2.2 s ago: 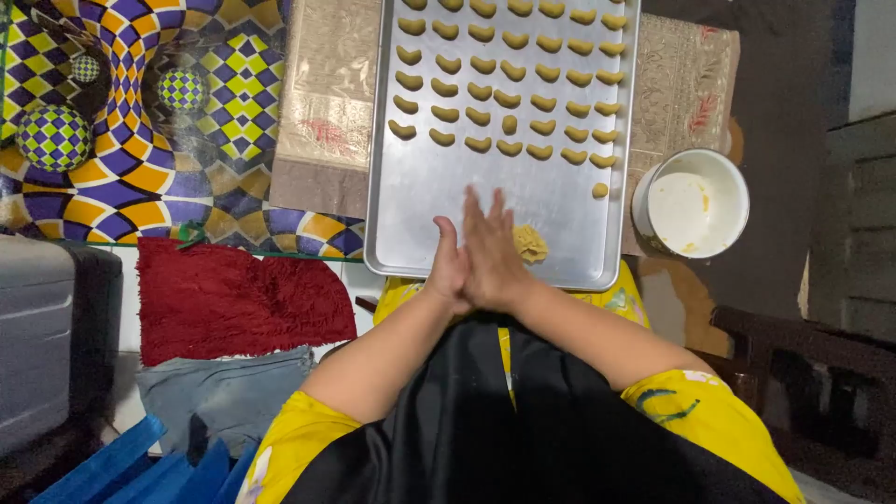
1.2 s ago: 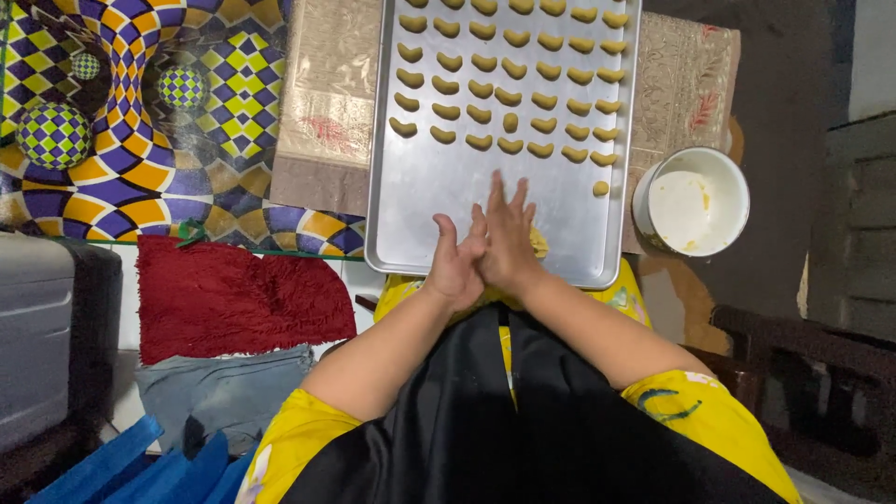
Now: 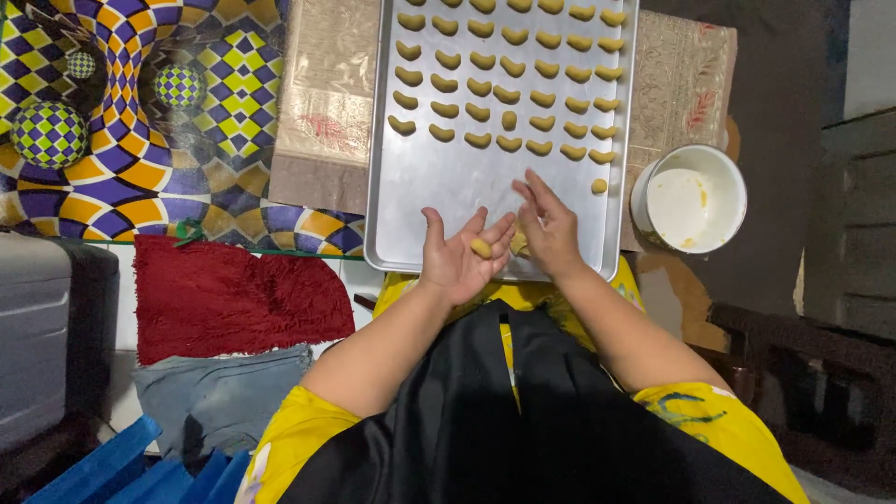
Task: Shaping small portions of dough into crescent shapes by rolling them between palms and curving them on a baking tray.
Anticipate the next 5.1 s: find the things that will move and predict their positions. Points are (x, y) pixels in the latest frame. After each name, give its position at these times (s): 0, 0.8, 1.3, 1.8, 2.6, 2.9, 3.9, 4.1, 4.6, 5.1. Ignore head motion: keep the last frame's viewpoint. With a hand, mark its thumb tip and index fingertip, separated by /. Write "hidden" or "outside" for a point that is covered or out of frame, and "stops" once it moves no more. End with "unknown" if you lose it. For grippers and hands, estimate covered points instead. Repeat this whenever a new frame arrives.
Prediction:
small yellow dough piece: (482, 248) (475, 257) (480, 251) (475, 256) (470, 252) (467, 251) (503, 224) (510, 219) (549, 206) (520, 203)
left hand: (415, 206)/(483, 204) (447, 204)/(474, 212) (461, 211)/(470, 200) (428, 210)/(475, 206) (423, 217)/(472, 202) (414, 209)/(486, 205) (479, 211)/(458, 199) (435, 192)/(450, 199) (430, 193)/(444, 199) (412, 196)/(423, 195)
right hand: (523, 209)/(529, 173) (476, 265)/(481, 250) (473, 256)/(477, 247) (482, 230)/(485, 190) (461, 210)/(498, 161) (460, 229)/(498, 169) (483, 259)/(484, 250) (514, 229)/(515, 217) (548, 213)/(554, 198) (517, 215)/(522, 197)

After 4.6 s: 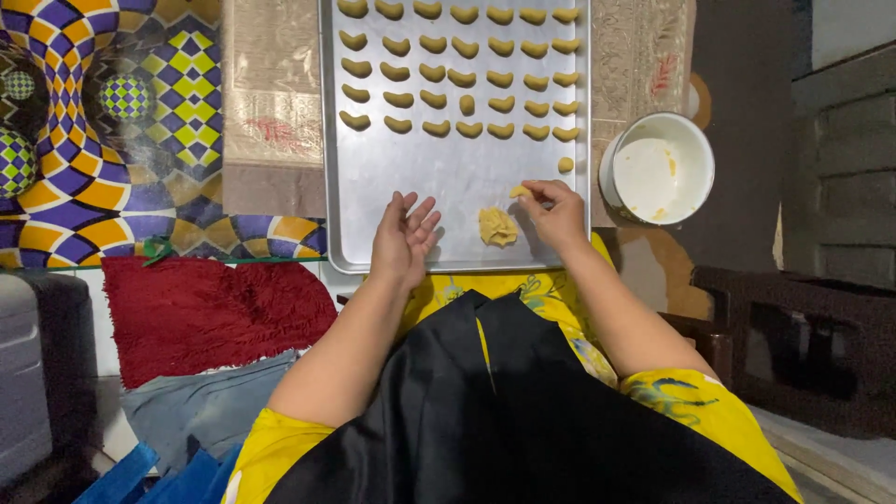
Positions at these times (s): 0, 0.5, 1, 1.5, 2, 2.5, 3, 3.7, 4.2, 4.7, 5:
small yellow dough piece: (521, 192) (491, 191) stops
small yellow dough piece: (566, 164) (566, 164) (566, 164) (566, 164) (566, 164) (552, 171) (538, 178) (513, 187) (427, 246) hidden hidden
left hand: (393, 191)/(412, 193) (375, 195)/(389, 192) (359, 184)/(369, 180) (375, 192)/(390, 190) (388, 196)/(402, 195) (394, 198)/(409, 198) (401, 199)/(418, 200) (414, 204)/(433, 204) (378, 200)/(455, 194) (376, 211)/(433, 197) (407, 218)/(432, 196)
right hand: (521, 198)/(526, 183) (490, 203)/(494, 184) (504, 228)/(512, 206) (510, 230)/(504, 216) (502, 232)/(505, 224) (559, 171)/(556, 158) (535, 190)/(537, 174) (516, 198)/(521, 178) (445, 216)/(435, 155) (395, 336)/(389, 227) (423, 251)/(428, 175)

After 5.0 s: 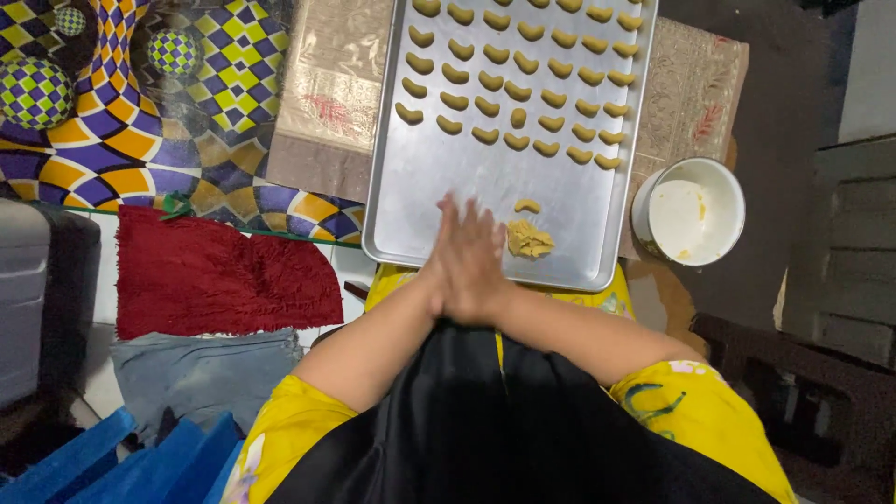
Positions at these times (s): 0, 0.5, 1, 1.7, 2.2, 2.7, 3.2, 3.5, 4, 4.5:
left hand: (449, 213)/(474, 196) (419, 199)/(495, 199) (449, 273)/(454, 198) (430, 198)/(474, 194) (416, 190)/(477, 180) (433, 204)/(495, 216) (408, 199)/(468, 194) (413, 199)/(467, 187) (416, 200)/(478, 193) (403, 193)/(474, 186)
right hand: (460, 247)/(482, 174) (467, 224)/(497, 169) (446, 241)/(480, 181) (424, 298)/(455, 208) (462, 279)/(475, 193) (464, 240)/(498, 164) (449, 257)/(475, 186) (459, 228)/(493, 174) (450, 247)/(489, 178) (495, 241)/(500, 161)

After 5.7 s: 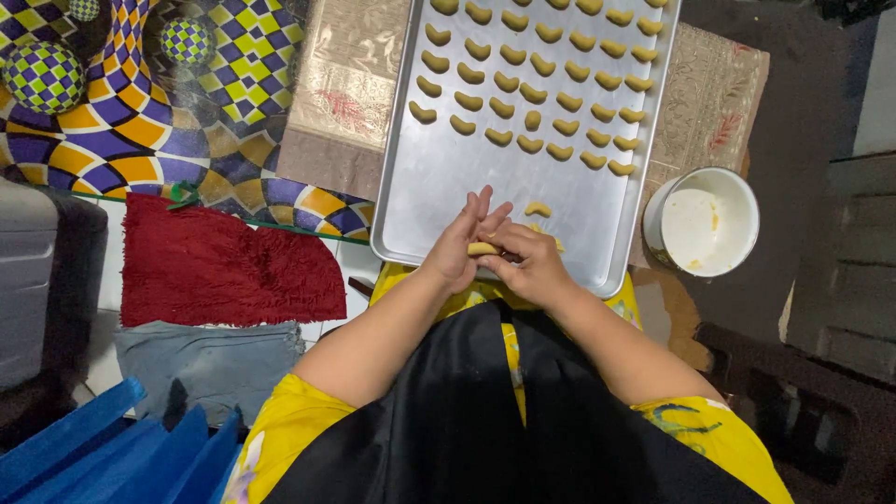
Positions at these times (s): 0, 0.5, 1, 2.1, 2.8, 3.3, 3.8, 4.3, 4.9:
small yellow dough piece: (483, 248) (483, 241) (485, 239) (504, 225) (510, 215) (508, 225) (472, 244) (475, 251) (484, 233)
left hand: (465, 188)/(484, 184) (455, 196)/(482, 185) (461, 204)/(472, 184) (489, 211)/(513, 215) (487, 206)/(495, 198) (502, 226)/(501, 210) (449, 190)/(503, 206) (427, 186)/(477, 202) (465, 187)/(464, 195)
right hand: (478, 255)/(482, 237) (484, 245)/(487, 231) (485, 242)/(484, 233) (522, 214)/(516, 208) (507, 229)/(511, 214) (509, 239)/(508, 221) (485, 240)/(493, 220) (482, 247)/(477, 242) (485, 239)/(488, 234)

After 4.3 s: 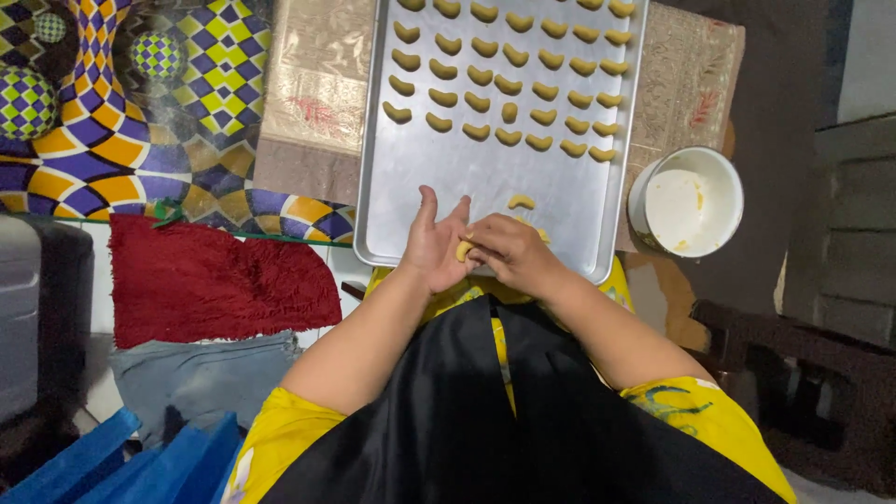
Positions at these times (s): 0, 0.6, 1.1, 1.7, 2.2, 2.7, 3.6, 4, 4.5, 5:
small yellow dough piece: (463, 249) (472, 229) (475, 230) (468, 227) hidden hidden hidden hidden hidden hidden
left hand: (411, 185)/(465, 198) (450, 185)/(451, 191) (447, 184)/(450, 189) (460, 188)/(453, 185) (425, 192)/(485, 208) (403, 186)/(456, 192) (422, 180)/(481, 181) (412, 192)/(471, 183) (409, 197)/(472, 192) (426, 199)/(491, 207)
right hand: (469, 245)/(464, 240) (475, 235)/(477, 230) (535, 218)/(535, 215) (468, 235)/(466, 223) (437, 245)/(441, 183) (443, 286)/(458, 192) (451, 268)/(469, 186) (421, 306)/(456, 201) (454, 247)/(471, 175) (455, 239)/(478, 167)

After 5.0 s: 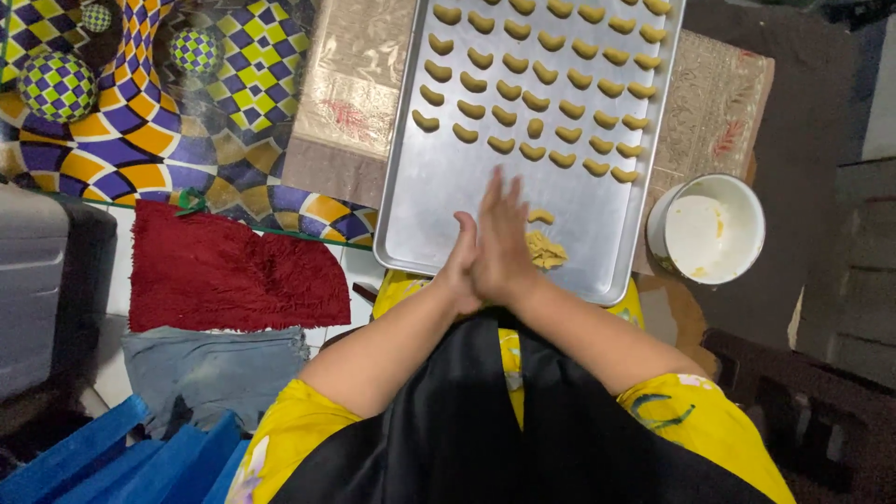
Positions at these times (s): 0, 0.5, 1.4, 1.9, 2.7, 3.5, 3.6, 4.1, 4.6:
left hand: (449, 205)/(510, 216) (436, 197)/(495, 201) (431, 198)/(503, 198) (445, 191)/(517, 201) (437, 200)/(506, 206) (432, 201)/(500, 195) (443, 193)/(509, 199) (443, 204)/(509, 212) (446, 198)/(493, 189)
right hand: (473, 246)/(500, 176) (462, 273)/(486, 198) (463, 256)/(499, 189) (480, 237)/(513, 173) (485, 247)/(521, 175) (469, 267)/(499, 192) (475, 258)/(511, 180) (475, 242)/(507, 180) (461, 282)/(493, 199)

